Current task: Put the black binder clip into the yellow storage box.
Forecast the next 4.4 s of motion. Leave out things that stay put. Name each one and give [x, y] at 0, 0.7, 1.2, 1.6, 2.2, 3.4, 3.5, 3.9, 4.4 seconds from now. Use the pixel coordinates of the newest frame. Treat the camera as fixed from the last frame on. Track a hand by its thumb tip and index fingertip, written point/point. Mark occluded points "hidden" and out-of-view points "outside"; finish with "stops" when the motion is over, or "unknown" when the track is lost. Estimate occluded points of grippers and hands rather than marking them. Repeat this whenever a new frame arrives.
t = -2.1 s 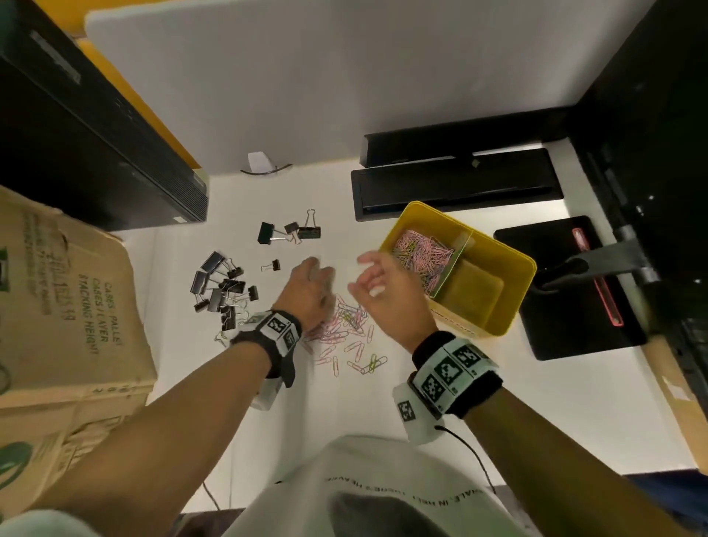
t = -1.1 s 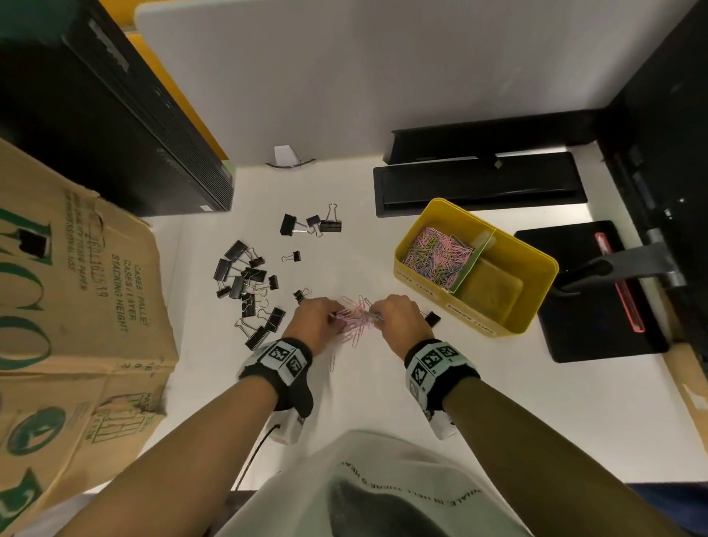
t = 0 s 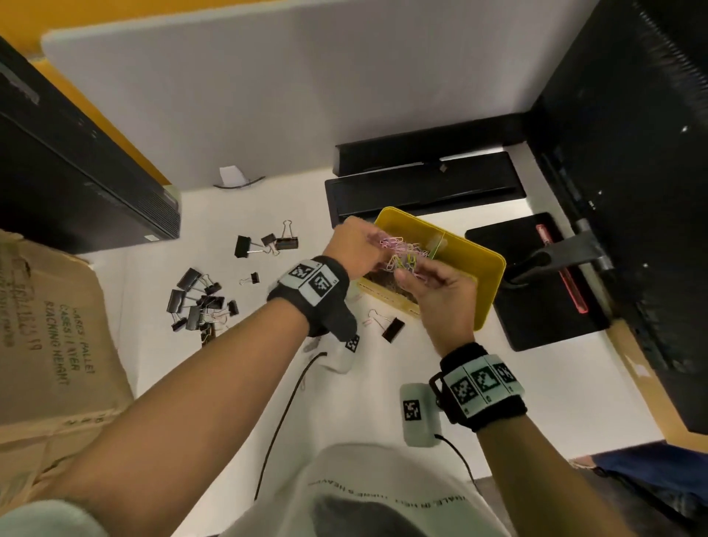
bunch of pink paper clips: [316, 340] [316, 340] [342, 331] [318, 344] [327, 344] [366, 244] [389, 232] [387, 244] hidden
left hand: [393, 249]/[394, 246] [294, 299]/[304, 285] [333, 318]/[348, 285] [300, 358]/[307, 334] [314, 365]/[313, 326] [366, 254]/[369, 235] [390, 243]/[389, 226] [365, 241]/[376, 227] [326, 323]/[348, 295]
right hand: [398, 275]/[407, 258] [354, 261]/[354, 245] [360, 329]/[356, 296] [344, 351]/[333, 329] [330, 362]/[348, 325] [366, 308]/[369, 297] [381, 296]/[384, 284] [404, 238]/[407, 230] [358, 261]/[355, 244]

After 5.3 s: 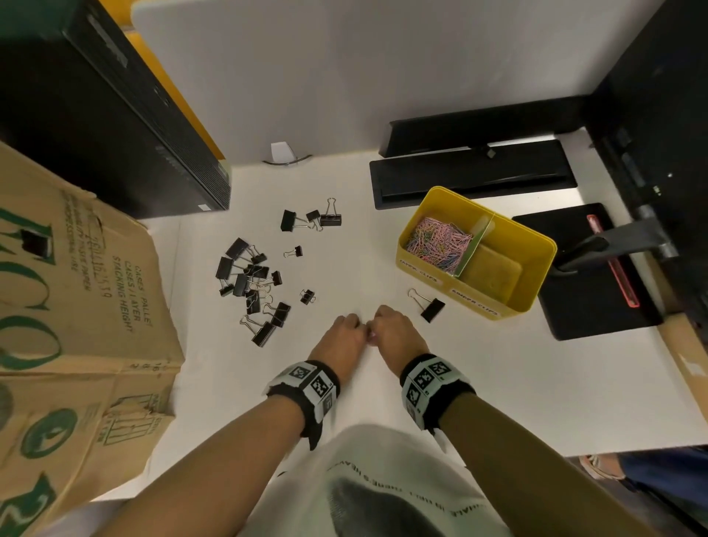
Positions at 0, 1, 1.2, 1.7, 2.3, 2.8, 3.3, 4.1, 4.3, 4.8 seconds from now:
black binder clip: [431, 309] [431, 309] [431, 309] [431, 309] [431, 309] [431, 309] [431, 309] [431, 309] [431, 309] [389, 276]
few pink paper clips: [368, 332] [401, 230] [452, 206] [432, 215] hidden hidden hidden hidden hidden hidden
left hand: [353, 338]/[363, 332] [400, 244]/[403, 241] [448, 217]/[447, 215] [419, 220]/[431, 210] [349, 339]/[368, 316] [356, 344]/[358, 341] [378, 321]/[384, 320] [422, 206]/[426, 208] [370, 226]/[374, 230] [317, 302]/[317, 286]
right hand: [376, 333]/[372, 334] [415, 297]/[417, 284] [452, 266]/[455, 252] [430, 221]/[433, 217] [376, 341]/[389, 325] [376, 362]/[387, 349] [395, 336]/[394, 336] [448, 216]/[448, 200] [413, 261]/[406, 256] [417, 308]/[411, 297]

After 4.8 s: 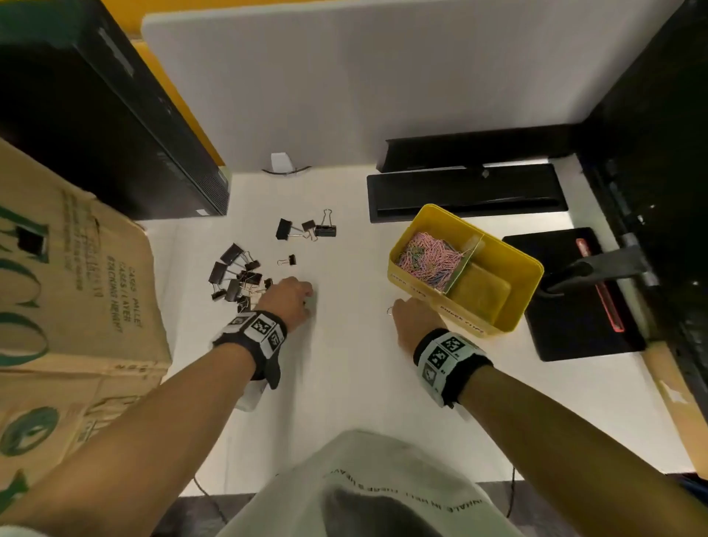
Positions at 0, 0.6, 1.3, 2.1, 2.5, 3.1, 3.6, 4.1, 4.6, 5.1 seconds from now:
black binder clip: [380, 289] [334, 249] hidden hidden hidden hidden hidden hidden hidden hidden
large black binder clip: [284, 229] [284, 229] [285, 228] [302, 271] [328, 293] [477, 268] hidden hidden hidden hidden
black binder clip: [325, 229] [325, 229] [319, 222] [311, 251] [341, 260] [509, 266] hidden hidden hidden hidden
bunch of black binder clips: [254, 319] [254, 319] [254, 319] [254, 319] [254, 319] [254, 319] [254, 319] [250, 316] [260, 311] [285, 322]
left hand: [307, 311]/[308, 296] [295, 254]/[292, 246] [273, 214]/[275, 210] [306, 278]/[290, 269] [327, 307]/[309, 288] [504, 280]/[494, 257] [442, 273]/[451, 239] [241, 304]/[227, 294] [260, 327]/[259, 299] [267, 335]/[265, 309]
right hand: [405, 322]/[400, 311] [335, 251]/[337, 236] [316, 226]/[332, 213] [321, 249]/[317, 241] [336, 265]/[340, 259] [492, 273]/[495, 270] [446, 244]/[448, 231] [282, 322]/[262, 298] [274, 324]/[270, 304] [285, 330]/[282, 302]

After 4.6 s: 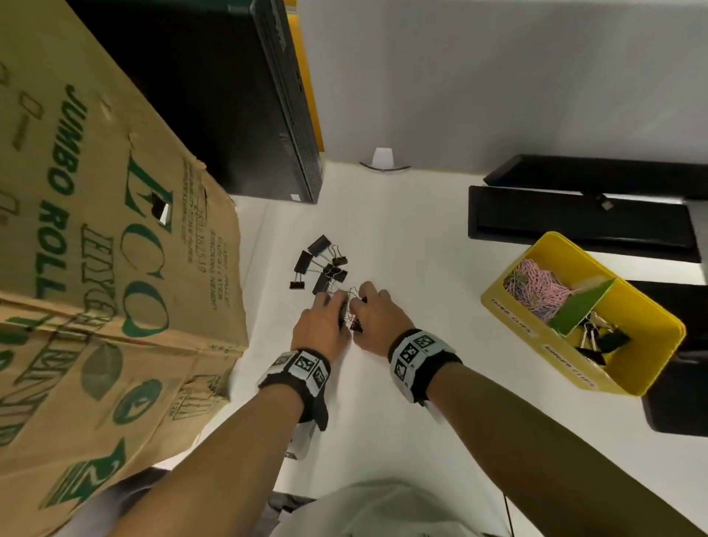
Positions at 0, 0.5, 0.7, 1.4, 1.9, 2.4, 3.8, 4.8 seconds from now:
bunch of black binder clips: [348, 313] [369, 328] [378, 334] [616, 332] [607, 336] [599, 339] stops
left hand: [342, 329]/[344, 299] [349, 338]/[348, 310] [353, 331]/[351, 320] [632, 344]/[640, 325] [587, 317]/[604, 311] [341, 278]/[320, 264] [288, 246]/[302, 242] [324, 259]/[306, 258]
right hand: [357, 328]/[354, 306] [367, 336]/[366, 306] [376, 345]/[376, 326] [634, 296]/[627, 302] [630, 265]/[630, 254] [377, 280]/[354, 262] [357, 276]/[358, 265] [339, 257]/[354, 232]

